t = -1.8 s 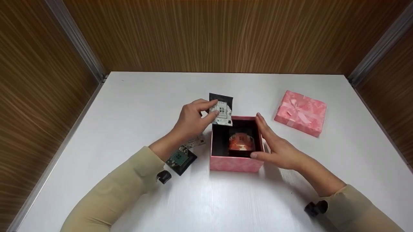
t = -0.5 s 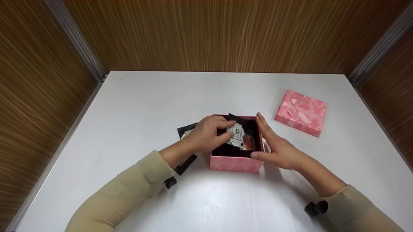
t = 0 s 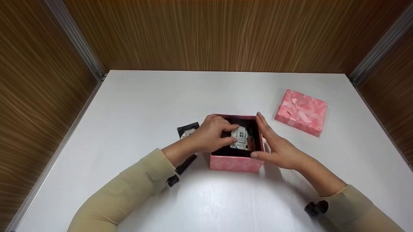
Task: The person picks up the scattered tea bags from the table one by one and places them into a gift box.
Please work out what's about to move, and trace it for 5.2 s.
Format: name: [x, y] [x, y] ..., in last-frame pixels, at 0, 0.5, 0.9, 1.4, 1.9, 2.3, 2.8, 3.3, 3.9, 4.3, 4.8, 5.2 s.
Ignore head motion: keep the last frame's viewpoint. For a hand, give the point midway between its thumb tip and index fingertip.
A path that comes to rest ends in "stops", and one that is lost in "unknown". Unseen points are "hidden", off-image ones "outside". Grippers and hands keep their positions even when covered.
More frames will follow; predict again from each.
left hand: [241, 132] [243, 136] [240, 140] [241, 142] [241, 140] [245, 132] [217, 100] [192, 112] [191, 126] [192, 129] stops

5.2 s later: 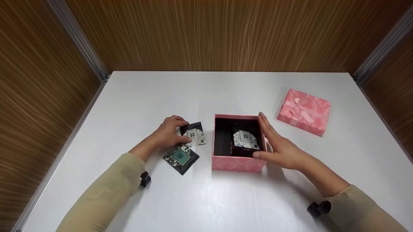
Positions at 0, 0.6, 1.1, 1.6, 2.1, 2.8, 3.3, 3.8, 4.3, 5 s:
white and black tea bag: [192, 135] [191, 130] [190, 124] [191, 106] [212, 106] [233, 123] [241, 132] [244, 136] stops
left hand: [194, 130] [193, 128] [191, 116] [192, 101] [213, 104] [236, 121] [245, 129] [246, 133] [245, 138] [243, 120]

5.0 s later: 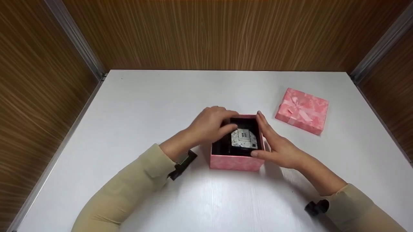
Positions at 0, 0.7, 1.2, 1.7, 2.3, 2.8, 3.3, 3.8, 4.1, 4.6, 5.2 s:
green and black tea bag: [185, 161] [185, 161] [185, 161] [180, 159] [180, 153] [178, 149] [180, 132] [187, 117] [203, 118] [229, 126] [237, 131]
left hand: [241, 119] [199, 123] [190, 144] [187, 151] [186, 145] [185, 138] [182, 124] [191, 110] [205, 110] [227, 118] [238, 124]

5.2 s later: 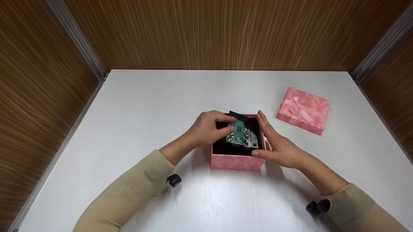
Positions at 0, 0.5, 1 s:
green and black tea bag: [237, 129] [243, 134] [246, 136]
left hand: [239, 124] [243, 129] [246, 132]

